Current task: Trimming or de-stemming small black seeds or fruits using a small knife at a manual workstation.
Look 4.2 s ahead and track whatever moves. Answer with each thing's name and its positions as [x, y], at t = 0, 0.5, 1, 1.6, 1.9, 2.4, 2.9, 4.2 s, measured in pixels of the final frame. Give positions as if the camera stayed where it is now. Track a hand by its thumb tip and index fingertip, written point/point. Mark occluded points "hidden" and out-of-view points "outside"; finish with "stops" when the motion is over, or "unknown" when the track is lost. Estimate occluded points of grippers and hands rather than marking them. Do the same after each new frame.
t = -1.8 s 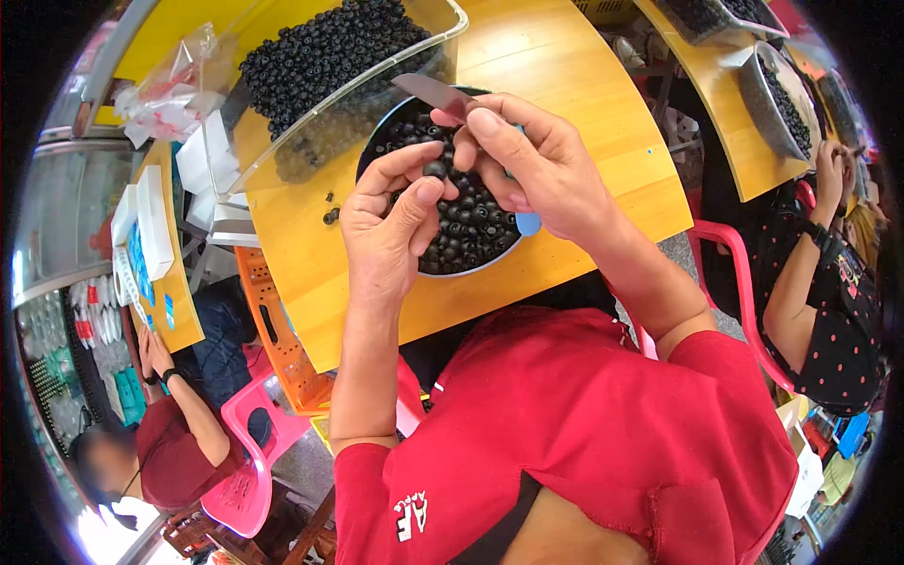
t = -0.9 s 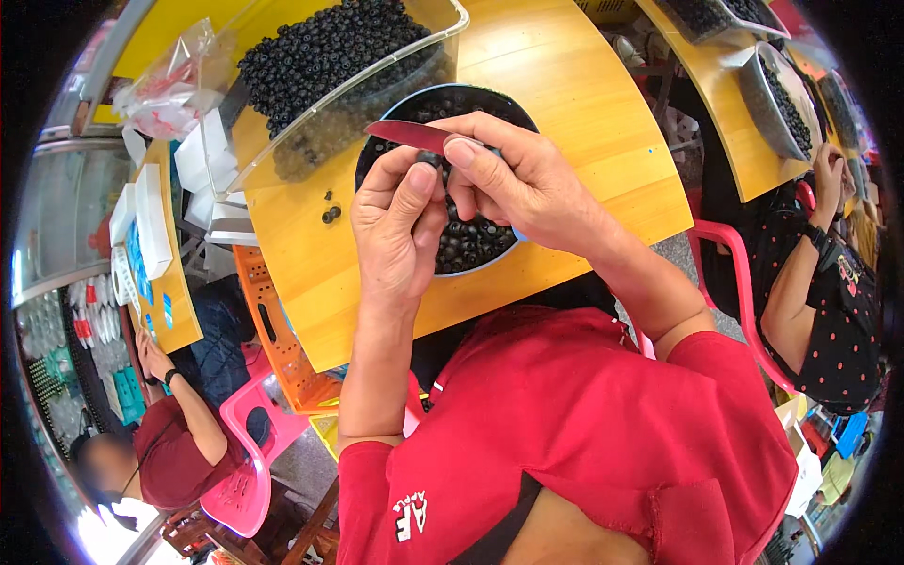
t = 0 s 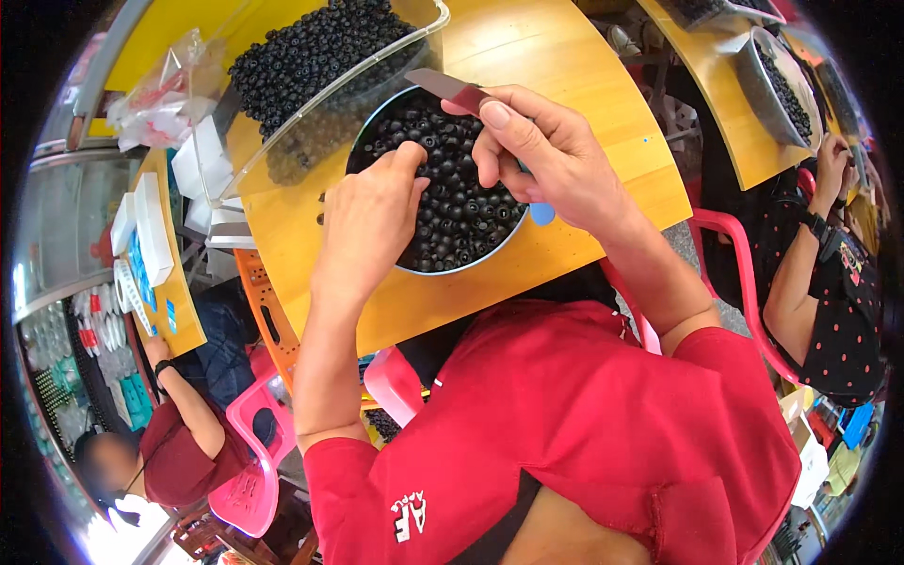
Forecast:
small knife with blue handle: [483, 105] [473, 126] [465, 127] [471, 122] [471, 121] [503, 104] [507, 102] [474, 119]
small black bead: hidden [428, 155] [429, 166] [427, 161] [430, 165] [342, 183] hidden hidden
left hand: [421, 183]/[414, 162] [434, 171]/[428, 148] [443, 176]/[441, 149] [415, 174]/[444, 146] [420, 177]/[435, 143] [332, 153]/[350, 144] [431, 151]/[423, 134] [444, 167]/[434, 145]
right hand: [498, 107]/[450, 109] [453, 136]/[428, 125] [438, 148]/[419, 130] [441, 157]/[426, 110] [444, 150]/[430, 114] [484, 116]/[457, 101] [487, 113]/[460, 100] [449, 136]/[433, 121]

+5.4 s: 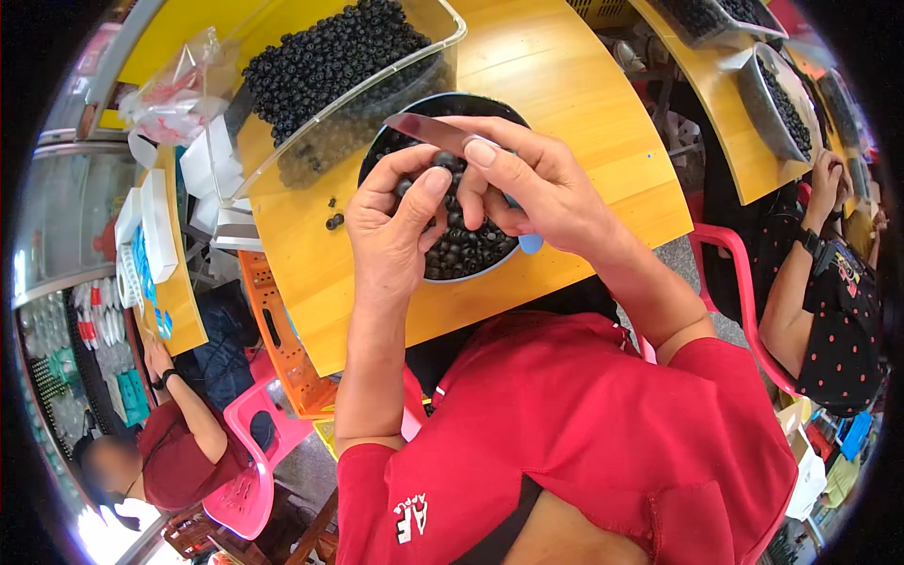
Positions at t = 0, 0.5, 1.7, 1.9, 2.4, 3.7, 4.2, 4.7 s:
small knife with blue handle: [466, 144] [453, 144] [507, 122] [523, 121] [496, 132] [453, 163] [522, 106] [510, 120]
small black bead: hidden hidden hidden hidden [432, 202] [426, 179] [343, 199] hidden
left hand: [437, 176]/[435, 150] [414, 179]/[430, 156] [303, 381]/[295, 378] [371, 277]/[373, 259] [422, 215]/[421, 199] [398, 174]/[428, 164] [317, 172]/[353, 155] [427, 202]/[416, 191]
right hand: [479, 141]/[437, 134] [468, 145]/[432, 146] [513, 118]/[497, 120] [526, 120]/[513, 122] [501, 135]/[489, 138] [452, 167]/[427, 153] [525, 106]/[488, 108] [512, 120]/[478, 127]

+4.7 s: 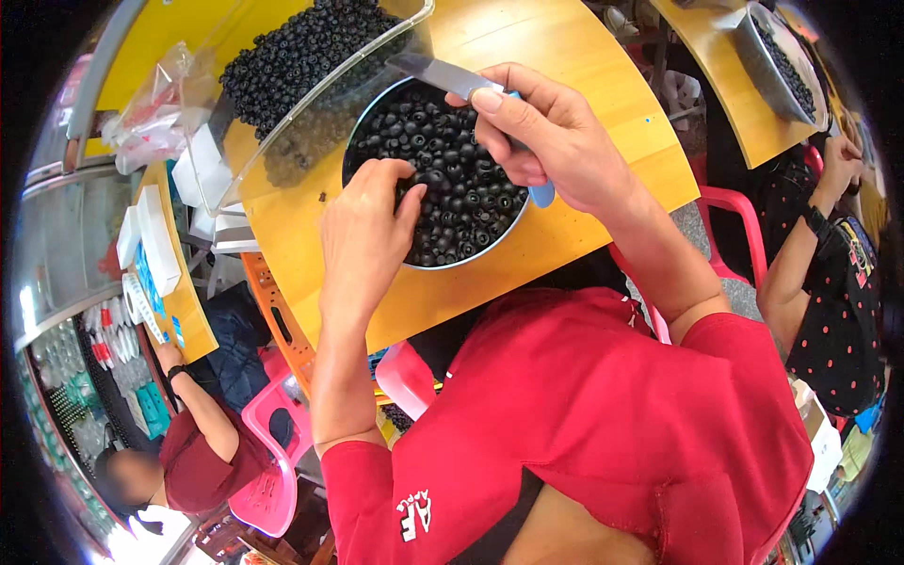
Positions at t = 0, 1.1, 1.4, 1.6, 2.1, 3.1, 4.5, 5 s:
small knife with blue handle: [487, 93] [454, 124] [455, 126] [457, 125] [427, 146] [471, 98] [450, 132] [458, 120]
small black bead: hidden hidden hidden hidden hidden hidden [428, 184] [424, 158]
left hand: [415, 187]/[402, 176] [437, 180]/[423, 158] [435, 183]/[422, 163] [428, 186]/[422, 163] [400, 168]/[403, 146] [344, 178]/[355, 159] [445, 193]/[429, 172] [416, 174]/[423, 146]
right hand: [489, 93]/[455, 105] [434, 145]/[419, 129] [435, 147]/[418, 127] [436, 150]/[418, 125] [435, 143]/[394, 133] [480, 97]/[445, 112] [427, 159]/[414, 142] [439, 141]/[415, 125]

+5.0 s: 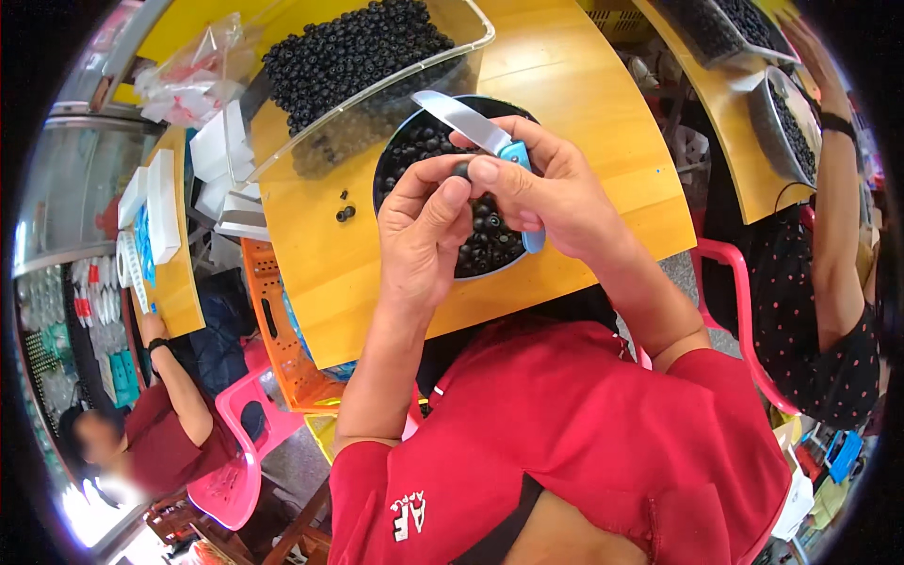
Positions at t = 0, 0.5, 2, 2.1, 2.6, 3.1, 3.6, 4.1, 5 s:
small knife with blue handle: [501, 143] [494, 143] [512, 122] [536, 110] [538, 115] [526, 120] [528, 125] [505, 138] [488, 139]
small black bead: [463, 172] [467, 176] [403, 188] [383, 196] hidden hidden hidden hidden hidden
left hand: [453, 185]/[462, 161] [461, 190]/[465, 164] [358, 159]/[403, 168] [356, 148]/[387, 174] [466, 186]/[463, 173] [471, 193]/[467, 181] [482, 192]/[475, 177] [472, 182]/[465, 161] [459, 164]/[461, 143]
right hand: [483, 158]/[459, 140] [480, 157]/[455, 143] [512, 135]/[484, 108] [538, 120]/[510, 94] [538, 123]/[508, 99] [529, 126]/[497, 103] [524, 132]/[498, 111] [489, 148]/[466, 133] [486, 142]/[458, 111]

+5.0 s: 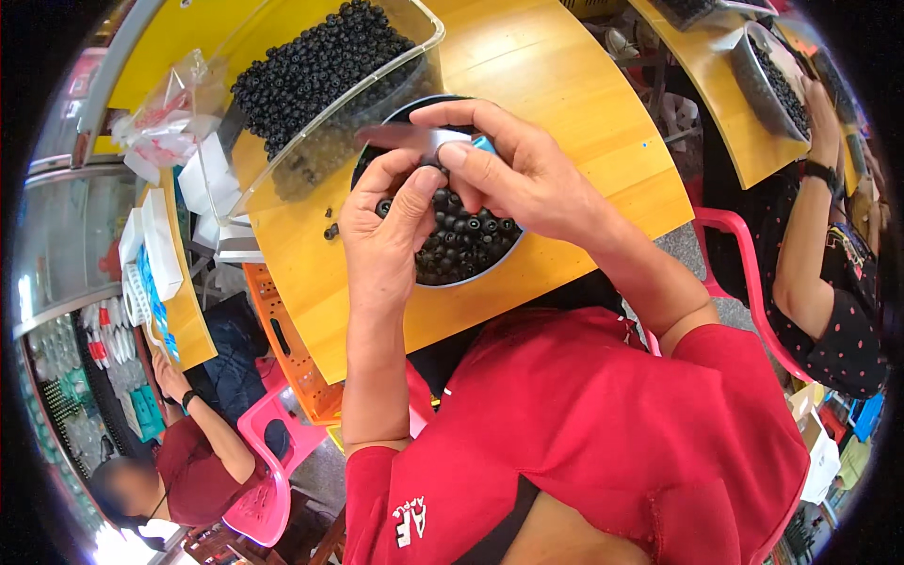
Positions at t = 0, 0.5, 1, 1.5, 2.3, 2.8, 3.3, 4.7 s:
small knife with blue handle: [452, 143] [490, 109] [486, 126] [469, 140] [459, 138] [449, 149] [448, 146] [507, 111]
small black bead: hidden hidden [446, 165] [445, 179] [422, 181] [417, 163] [420, 162] hidden
left hand: [426, 173]/[428, 150] [418, 165]/[413, 159] [444, 175]/[432, 155] [456, 188]/[432, 167] [414, 190]/[412, 162] [405, 171]/[412, 152] [406, 173]/[413, 151] [464, 201]/[457, 183]
right hand: [449, 147]/[419, 118] [491, 117]/[462, 100] [468, 136]/[455, 100] [451, 152]/[428, 137] [439, 163]/[412, 139] [456, 150]/[417, 126] [454, 150]/[415, 137] [513, 117]/[480, 120]

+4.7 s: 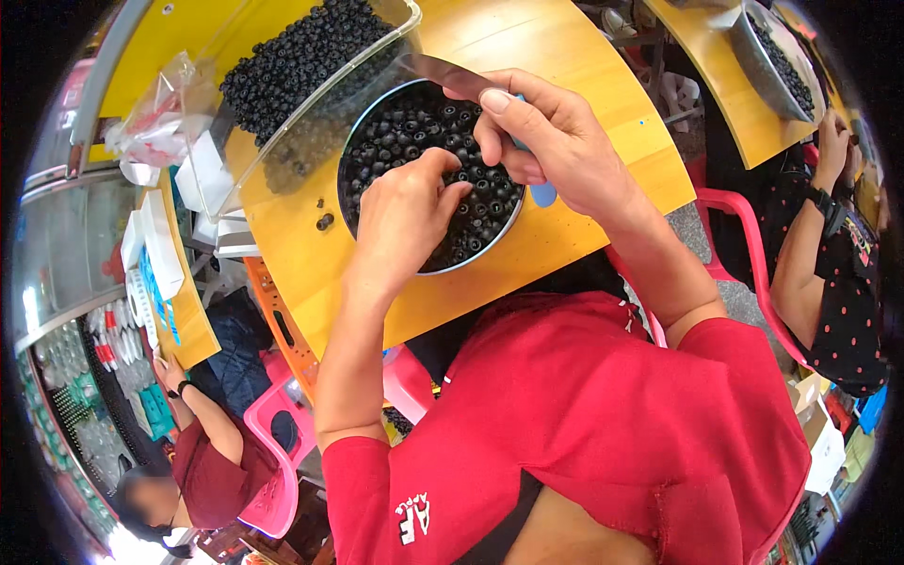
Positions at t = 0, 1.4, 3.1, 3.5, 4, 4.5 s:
small knife with blue handle: [490, 90] [457, 132] [447, 119] [467, 101] [474, 109] [527, 101]
left hand: [455, 184]/[447, 167] [435, 187]/[423, 167] [293, 252]/[306, 237] [287, 416]/[291, 411] [351, 446]/[356, 442] [429, 241]/[428, 226]
right hand: [496, 96]/[464, 101] [432, 146]/[417, 123] [451, 119]/[428, 139] [469, 98]/[440, 103] [478, 96]/[459, 118] [538, 79]/[512, 105]

